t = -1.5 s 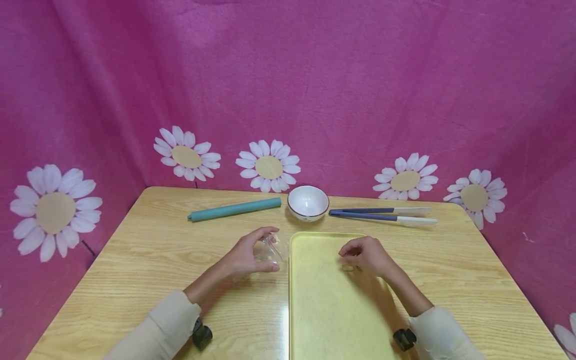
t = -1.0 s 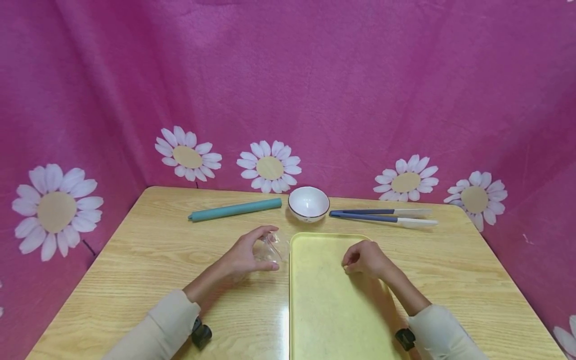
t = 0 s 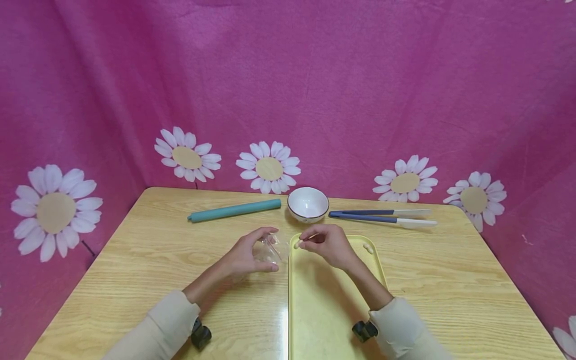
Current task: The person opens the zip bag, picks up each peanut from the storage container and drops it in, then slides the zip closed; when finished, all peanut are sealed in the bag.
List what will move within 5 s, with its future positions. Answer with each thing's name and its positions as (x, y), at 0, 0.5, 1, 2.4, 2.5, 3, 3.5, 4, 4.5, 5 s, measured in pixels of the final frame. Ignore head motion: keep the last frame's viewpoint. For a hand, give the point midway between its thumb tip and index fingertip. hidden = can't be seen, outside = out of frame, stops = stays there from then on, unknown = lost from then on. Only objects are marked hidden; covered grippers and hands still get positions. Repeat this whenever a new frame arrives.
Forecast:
peanut in shell: (296, 246) (281, 246) hidden hidden hidden hidden hidden hidden hidden hidden
peanut in shell: (359, 270) (359, 270) (359, 270) (354, 268) (352, 266) (329, 245) (291, 238) (276, 246) hidden hidden
right hand: (303, 241) (289, 241) (316, 240) (354, 260) (354, 257) (334, 240) (300, 234) (285, 242) (315, 238) (352, 237)

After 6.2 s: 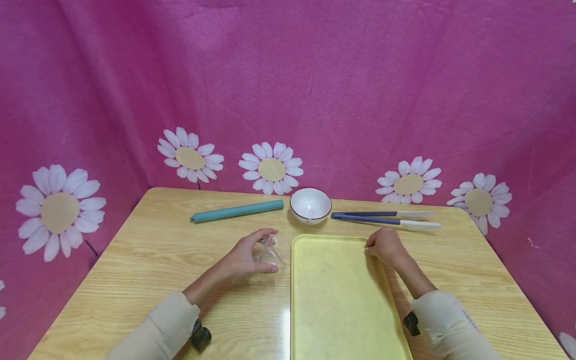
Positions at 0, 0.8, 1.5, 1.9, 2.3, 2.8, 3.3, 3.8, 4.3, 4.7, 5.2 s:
clear plastic zip bag: (267, 254) (267, 254) (267, 254) (267, 254) (265, 255) (259, 265) (265, 265) stops
peanut in shell: (367, 252) (335, 246) (287, 246) hidden hidden hidden hidden hidden hidden hidden hidden
right hand: (366, 248) (338, 238) (294, 242) (289, 245) (282, 255) (287, 249) (287, 241) (286, 243) (289, 238) (284, 242) (278, 245)

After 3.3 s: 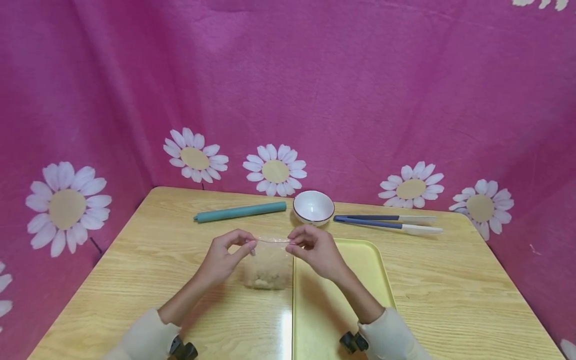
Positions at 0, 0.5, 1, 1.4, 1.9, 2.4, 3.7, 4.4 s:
clear plastic zip bag: (268, 265) (268, 263) (270, 263) (268, 265) (268, 265) (268, 267) (270, 266) (267, 284)
left hand: (261, 239) (259, 239) (260, 237) (264, 241) (269, 242) (273, 244) (257, 244) (250, 261)
right hand: (290, 242) (290, 244) (292, 239) (287, 243) (281, 246) (275, 247) (293, 247) (296, 263)

